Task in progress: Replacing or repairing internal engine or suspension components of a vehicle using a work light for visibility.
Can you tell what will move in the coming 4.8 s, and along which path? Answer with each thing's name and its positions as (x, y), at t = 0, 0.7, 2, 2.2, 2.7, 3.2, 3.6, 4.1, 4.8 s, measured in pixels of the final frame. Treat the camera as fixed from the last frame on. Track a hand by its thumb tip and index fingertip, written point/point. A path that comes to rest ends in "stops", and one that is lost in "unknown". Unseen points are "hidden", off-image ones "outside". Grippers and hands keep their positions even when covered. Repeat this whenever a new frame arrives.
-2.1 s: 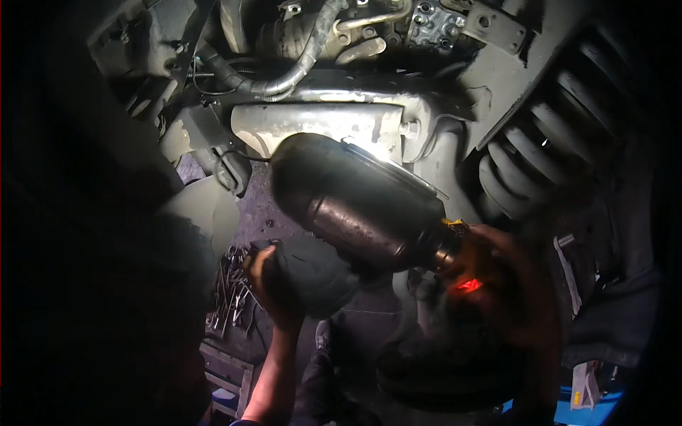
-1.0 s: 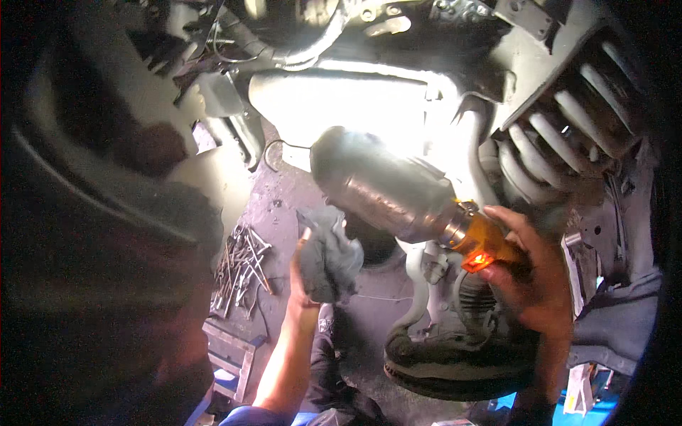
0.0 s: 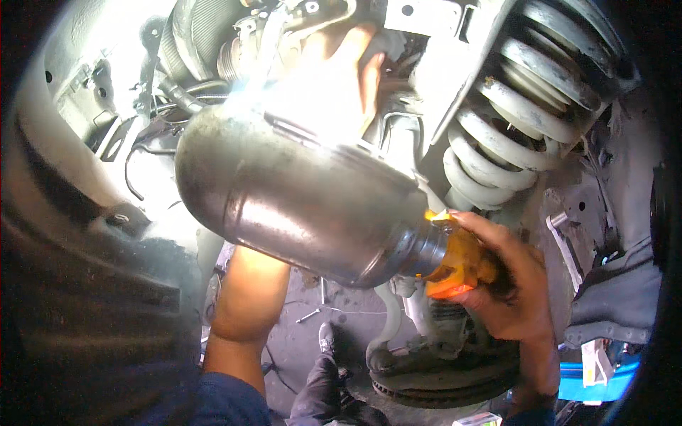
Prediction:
metal work light with orange handle: (336, 209) (347, 160) (341, 176) (350, 161) (331, 207) (343, 182) (342, 183) (346, 174) (342, 178)
left hand: (355, 56)/(330, 40) (371, 37)/(358, 35) (381, 40)/(370, 36) (372, 43)/(364, 39) (374, 53)/(368, 48) (373, 42)/(368, 37) (373, 43)/(369, 37) (376, 28)/(371, 25) (385, 17)/outside
right hand: (447, 301)/(457, 217) (452, 287)/(468, 207) (454, 289)/(465, 206) (457, 292)/(467, 210) (446, 293)/(456, 218) (448, 293)/(462, 209) (443, 293)/(457, 211) (446, 293)/(460, 214) (451, 291)/(462, 208)

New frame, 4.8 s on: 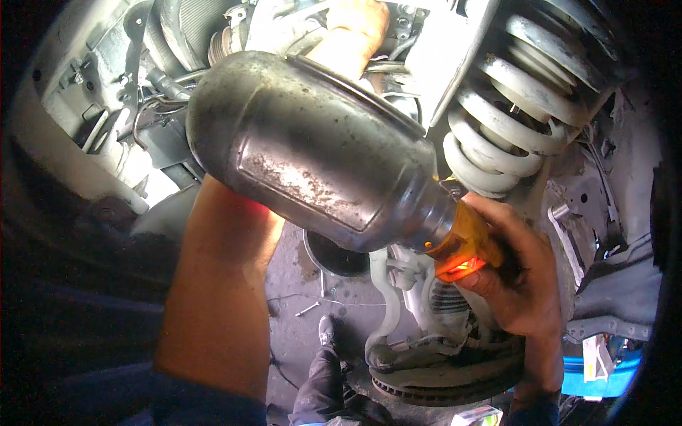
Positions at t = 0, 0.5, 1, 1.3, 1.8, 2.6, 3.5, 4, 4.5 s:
metal work light with orange handle: (341, 165) (334, 172) (344, 164) (355, 150) (345, 160) (350, 154) (354, 140) (349, 143) (361, 142)
right hand: (454, 283)/(466, 197) (448, 288)/(462, 202) (455, 284)/(468, 197) (460, 280)/(472, 196) (456, 284)/(465, 198) (454, 277)/(467, 194) (464, 272)/(472, 188) (455, 268)/(464, 190) (460, 268)/(470, 192)

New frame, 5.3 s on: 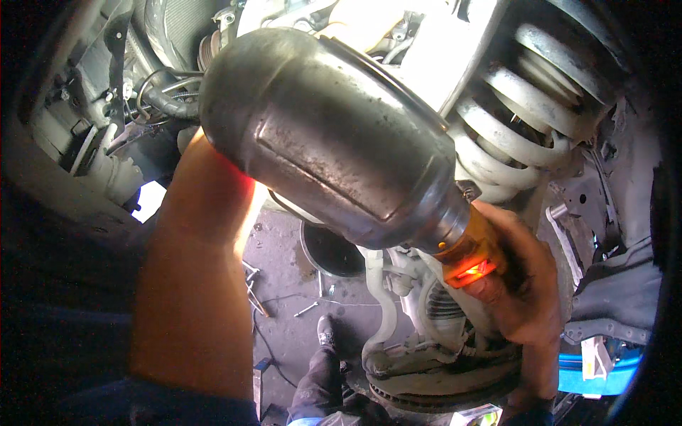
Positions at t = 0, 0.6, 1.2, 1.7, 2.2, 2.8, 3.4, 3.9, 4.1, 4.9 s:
metal work light with orange handle: (354, 154) (351, 155) (355, 159) (349, 170) (357, 172) (354, 175) (355, 184) (362, 176) (360, 177) (355, 172)

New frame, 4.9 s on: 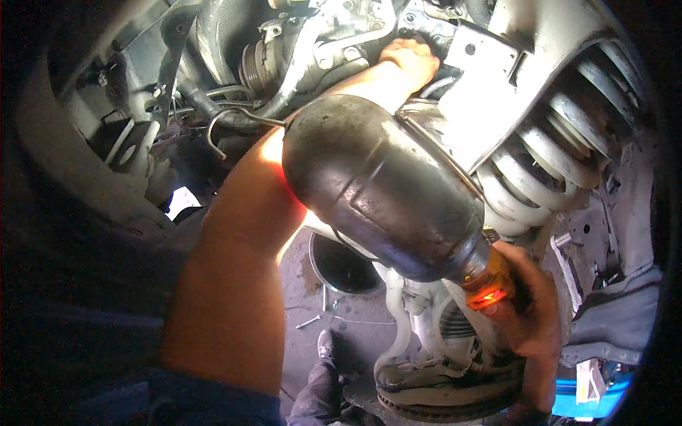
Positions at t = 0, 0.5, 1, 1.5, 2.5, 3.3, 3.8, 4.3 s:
metal work light with orange handle: (401, 202) (405, 203) (406, 205) (404, 207) (391, 222) (384, 237) (343, 245) (391, 217)
left hand: (421, 68)/(421, 64) (433, 68)/(434, 65) (424, 72)/(424, 70) (433, 67)/(428, 64) (406, 87)/(409, 88) (404, 82)/(401, 80) (352, 42)/(347, 34) (405, 62)/(405, 56)
right hand: (482, 309)/(494, 242) (481, 310)/(495, 245) (482, 307)/(494, 243) (482, 308)/(495, 244) (473, 317)/(484, 249) (468, 316)/(477, 249) (440, 343)/(446, 268) (471, 318)/(483, 250)

